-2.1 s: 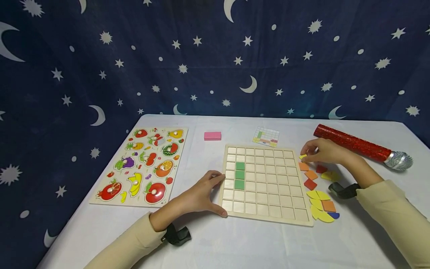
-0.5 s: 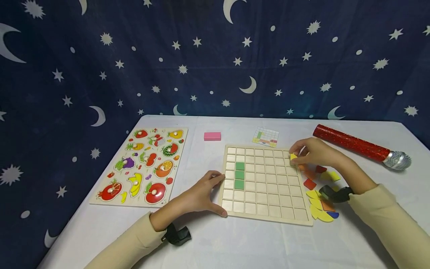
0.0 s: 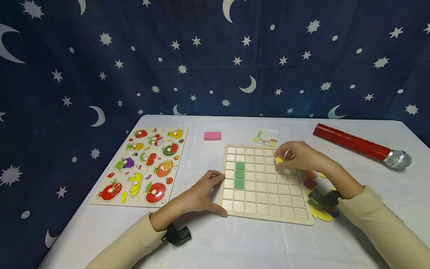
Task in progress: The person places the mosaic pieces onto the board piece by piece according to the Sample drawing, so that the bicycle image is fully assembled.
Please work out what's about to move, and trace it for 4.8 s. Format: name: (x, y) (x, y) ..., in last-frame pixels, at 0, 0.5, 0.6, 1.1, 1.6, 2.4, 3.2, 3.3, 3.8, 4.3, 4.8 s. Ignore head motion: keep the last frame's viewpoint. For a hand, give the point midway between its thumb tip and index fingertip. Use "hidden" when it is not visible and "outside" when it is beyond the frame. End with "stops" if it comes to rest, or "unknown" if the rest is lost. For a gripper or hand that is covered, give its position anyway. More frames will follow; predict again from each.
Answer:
yellow quarter-circle mosaic piece: (279, 161) (265, 164) (263, 165) (252, 166) stops
right hand: (278, 163) (264, 167) (262, 168) (252, 169) (252, 169) (261, 169) (289, 171) (292, 171) (313, 169) (330, 176) (329, 177)

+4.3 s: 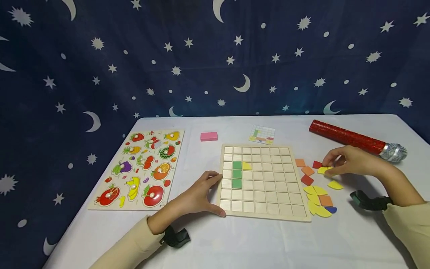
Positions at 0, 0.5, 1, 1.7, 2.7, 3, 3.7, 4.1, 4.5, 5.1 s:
yellow quarter-circle mosaic piece: (322, 170) (322, 170) (321, 170) (318, 167) (298, 170) (290, 177) (266, 185) (251, 187) (236, 192) (229, 193)
right hand: (326, 172) (325, 173) (324, 172) (322, 170) (301, 174) (293, 181) (269, 189) (255, 190) (240, 195) (233, 198)

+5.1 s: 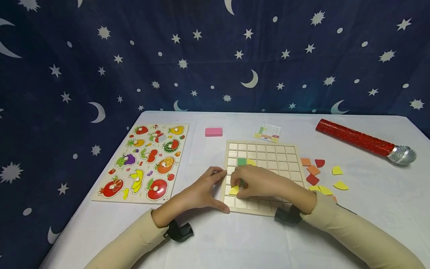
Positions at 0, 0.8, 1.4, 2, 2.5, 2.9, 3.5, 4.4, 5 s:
right hand: (238, 195) (233, 194) (241, 195) (262, 191) (286, 190) (307, 189) (314, 193) (317, 191) (317, 190)

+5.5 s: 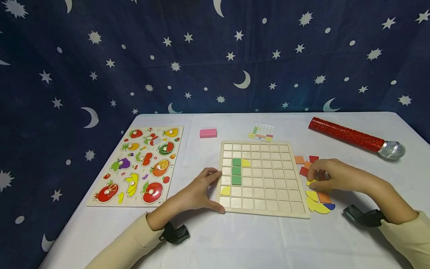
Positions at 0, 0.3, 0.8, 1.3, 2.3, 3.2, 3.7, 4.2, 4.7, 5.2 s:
yellow quarter-circle mosaic piece: (310, 182) (309, 183) (315, 180) (315, 178) (290, 177) (252, 194) (240, 193) (237, 191) stops
right hand: (312, 187) (310, 186) (314, 186) (314, 184) (288, 181) (249, 198) (238, 195) (239, 192) (239, 194) (248, 197)

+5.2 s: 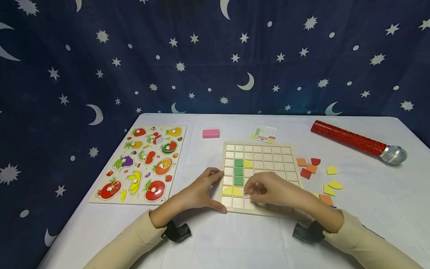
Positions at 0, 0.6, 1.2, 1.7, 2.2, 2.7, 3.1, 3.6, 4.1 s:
yellow quarter-circle mosaic piece: hidden hidden hidden (313, 197) (312, 193) (314, 191) (310, 192) (295, 196) (281, 199)
right hand: (250, 197) (273, 196) (300, 193) (314, 197) (315, 198) (316, 196) (312, 196) (298, 199) (283, 204)

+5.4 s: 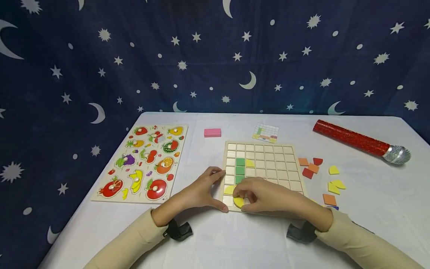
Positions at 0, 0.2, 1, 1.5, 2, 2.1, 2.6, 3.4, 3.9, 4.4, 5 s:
yellow quarter-circle mosaic piece: (239, 202) (235, 201) (229, 199) stops
right hand: (240, 206) (237, 206) (231, 204) (232, 204) (238, 201) (241, 199) (257, 197) (297, 192) (313, 206) (316, 206) (318, 202)

